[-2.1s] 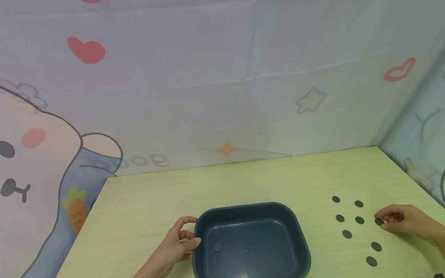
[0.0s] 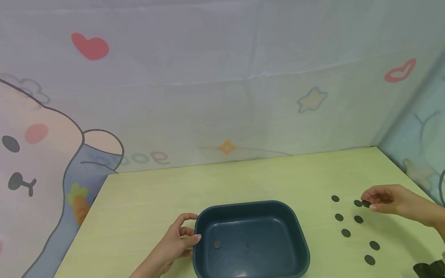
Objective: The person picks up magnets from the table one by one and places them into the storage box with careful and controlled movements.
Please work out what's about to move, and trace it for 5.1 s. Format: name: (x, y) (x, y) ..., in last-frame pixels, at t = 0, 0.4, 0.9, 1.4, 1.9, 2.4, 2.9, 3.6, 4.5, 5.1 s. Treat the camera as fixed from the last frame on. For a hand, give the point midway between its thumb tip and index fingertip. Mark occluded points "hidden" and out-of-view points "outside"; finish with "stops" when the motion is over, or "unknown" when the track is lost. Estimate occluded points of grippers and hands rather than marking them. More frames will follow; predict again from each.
black round magnet: (366, 203) (358, 200) (347, 197) (331, 193) (320, 191) (309, 190) (298, 188) (282, 191) (266, 192) hidden
right hand: (356, 199) (349, 195) (337, 192) (322, 189) (313, 188) (302, 188) (292, 187) (277, 189) (262, 190) unknown

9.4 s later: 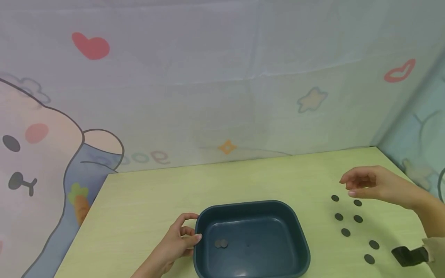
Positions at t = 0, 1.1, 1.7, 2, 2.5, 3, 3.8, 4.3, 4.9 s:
right hand: (336, 185) (355, 194) (355, 198) (354, 198) (352, 198) (350, 198) (346, 198) (345, 197) (346, 194)

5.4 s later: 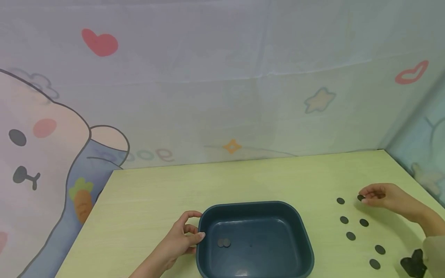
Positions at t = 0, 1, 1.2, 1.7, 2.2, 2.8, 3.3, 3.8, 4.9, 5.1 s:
black round magnet: (361, 198) (342, 191) (338, 192) (329, 195) (317, 196) (299, 196) (280, 198) (268, 201) (246, 209) hidden
right hand: (349, 193) (334, 188) (330, 189) (321, 192) (312, 194) (294, 195) (276, 197) (265, 199) (243, 206) unknown

